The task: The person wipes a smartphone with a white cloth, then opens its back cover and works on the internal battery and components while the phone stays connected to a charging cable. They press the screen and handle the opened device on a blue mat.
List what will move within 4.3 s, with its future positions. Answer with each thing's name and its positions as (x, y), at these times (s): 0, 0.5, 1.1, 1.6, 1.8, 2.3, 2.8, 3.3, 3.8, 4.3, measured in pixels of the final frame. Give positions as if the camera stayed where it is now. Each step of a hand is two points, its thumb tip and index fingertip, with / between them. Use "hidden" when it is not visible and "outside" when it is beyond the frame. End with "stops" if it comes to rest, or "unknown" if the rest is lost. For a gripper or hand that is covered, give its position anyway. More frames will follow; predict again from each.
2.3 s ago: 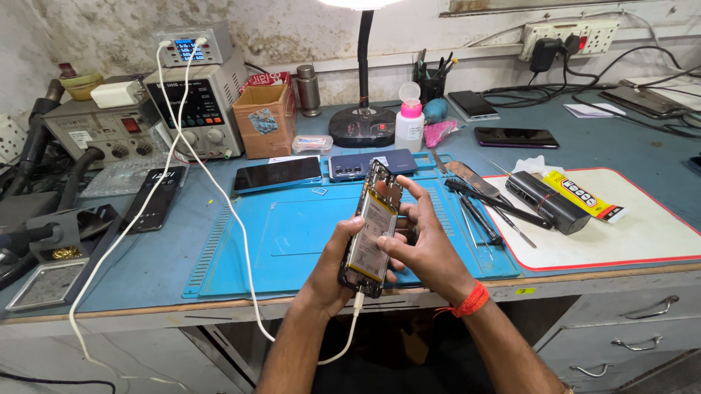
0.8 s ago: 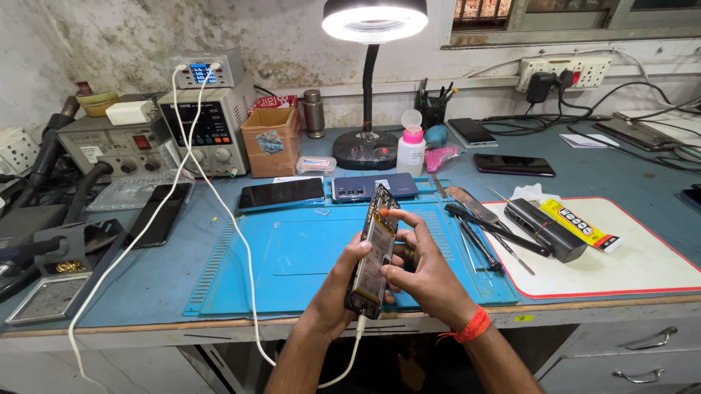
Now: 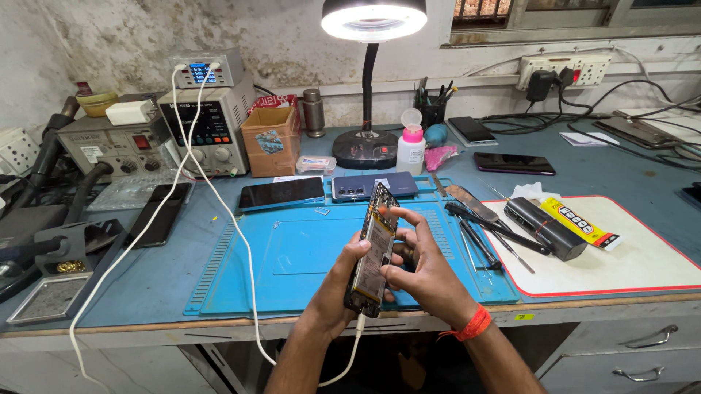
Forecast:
black smartphone with exposed battery: (373, 250) (371, 250) (369, 249) (370, 248) (369, 247) (370, 248) (369, 249) (360, 244) stops
left hand: (362, 240)/(384, 228) (360, 240)/(384, 226) (359, 239)/(381, 228) (359, 239)/(381, 228) (358, 239)/(381, 229) (358, 238)/(381, 228) (358, 238)/(381, 229) (340, 231)/(384, 230) (335, 233)/(379, 225) (334, 230)/(377, 227)
right hand: (384, 272)/(390, 212) (382, 273)/(389, 210) (380, 271)/(388, 210) (380, 270)/(388, 210) (381, 269)/(387, 211) (377, 270)/(388, 211) (382, 271)/(389, 211) (373, 281)/(384, 211) (367, 281)/(380, 212) (372, 275)/(378, 215)

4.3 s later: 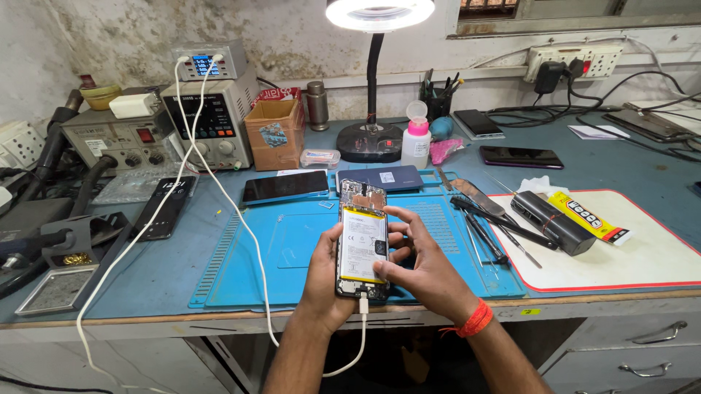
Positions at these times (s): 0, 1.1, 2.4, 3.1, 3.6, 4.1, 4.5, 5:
right hand: (376, 268)/(382, 209) (380, 255)/(383, 214) stops

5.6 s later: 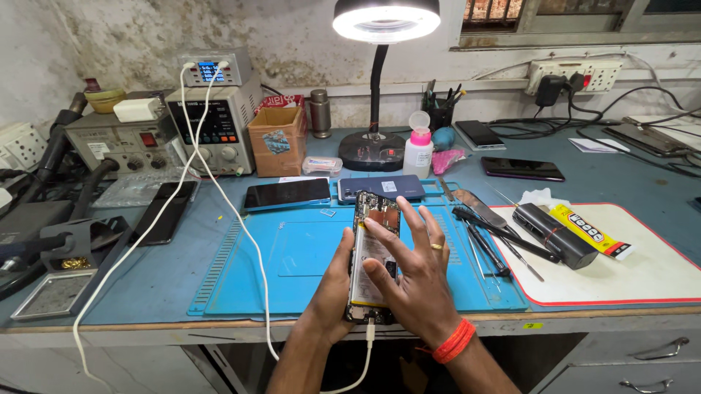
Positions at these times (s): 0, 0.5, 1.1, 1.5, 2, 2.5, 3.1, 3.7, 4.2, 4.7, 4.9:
black smartphone with exposed battery: (373, 257) (374, 257) (368, 255) (372, 256) (380, 260) (389, 265) (390, 263) (393, 261) (391, 261) (395, 267) (396, 266)
left hand: (346, 232)/(392, 233) (344, 229)/(391, 230) (349, 239)/(383, 243) (356, 237)/(378, 219) (374, 241)/(377, 222) (395, 250)/(364, 218) (397, 249)/(365, 212) (391, 251)/(356, 213) (387, 252)/(360, 213) (385, 254)/(367, 214) (388, 257)/(370, 217)
right hand: (363, 265)/(367, 225) (359, 262)/(370, 224) (358, 265)/(371, 221) (366, 262)/(375, 217) (396, 250)/(382, 224) (409, 246)/(394, 232) (411, 240)/(396, 230) (415, 234)/(399, 224) (416, 233)/(396, 219) (384, 235)/(381, 219) (393, 204)/(387, 214)

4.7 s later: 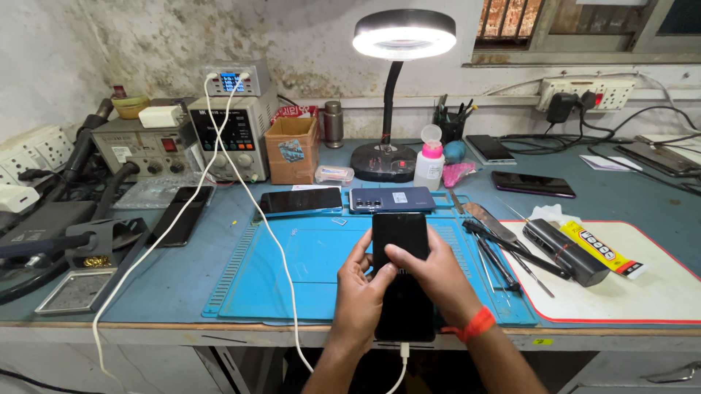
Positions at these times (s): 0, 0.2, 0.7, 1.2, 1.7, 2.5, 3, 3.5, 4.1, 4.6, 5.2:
black smartphone with exposed battery: (403, 278) (404, 277) (391, 239) (409, 229) (408, 231) (406, 233) (406, 231) (404, 233) (407, 245) stops
left hand: (394, 264)/(377, 224) (397, 267)/(379, 227) (384, 231)/(365, 200) (386, 246)/(403, 236) (385, 245)/(402, 238) (380, 243)/(400, 236) (379, 244)/(398, 237) (379, 244)/(394, 233) (432, 289)/(380, 213) (439, 291)/(374, 212) (442, 292)/(371, 216)
right hand: (393, 246)/(391, 229) (403, 215)/(397, 225) (409, 251)/(391, 241) (428, 243)/(408, 234) (437, 239)/(410, 241) (433, 241)/(410, 243) (433, 240)/(411, 250) (430, 243)/(410, 251) (437, 234)/(414, 240) (441, 234)/(410, 236) (440, 233)/(409, 236)

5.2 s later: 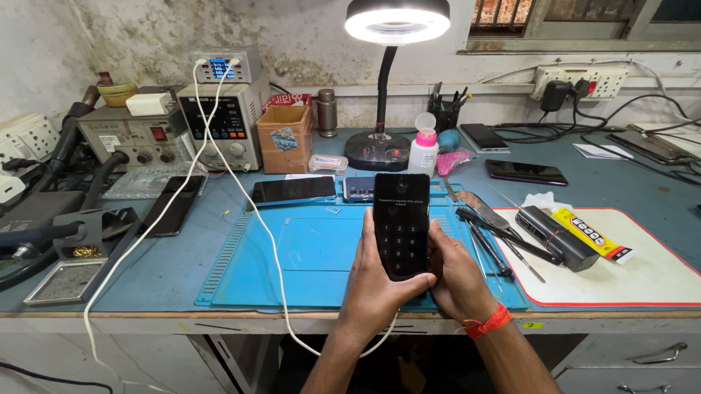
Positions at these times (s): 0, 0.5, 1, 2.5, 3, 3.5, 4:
left hand: (435, 280)/(365, 204) (408, 250)/(377, 212) (375, 237)/(394, 231) (367, 234)/(384, 226) stops
right hand: (434, 221)/(403, 225) (426, 227)/(404, 233) (431, 223)/(401, 229) (410, 241)/(395, 226) (398, 252)/(391, 230) (405, 244)/(391, 231) (403, 247)/(389, 233)

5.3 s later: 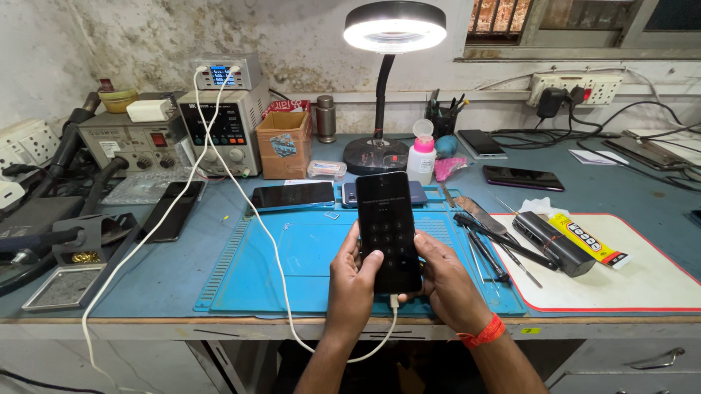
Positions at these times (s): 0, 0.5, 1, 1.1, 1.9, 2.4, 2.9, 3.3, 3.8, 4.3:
right hand: (418, 238)/(394, 233) (404, 262)/(394, 235) (405, 260)/(394, 235) (405, 258)/(394, 235) stops

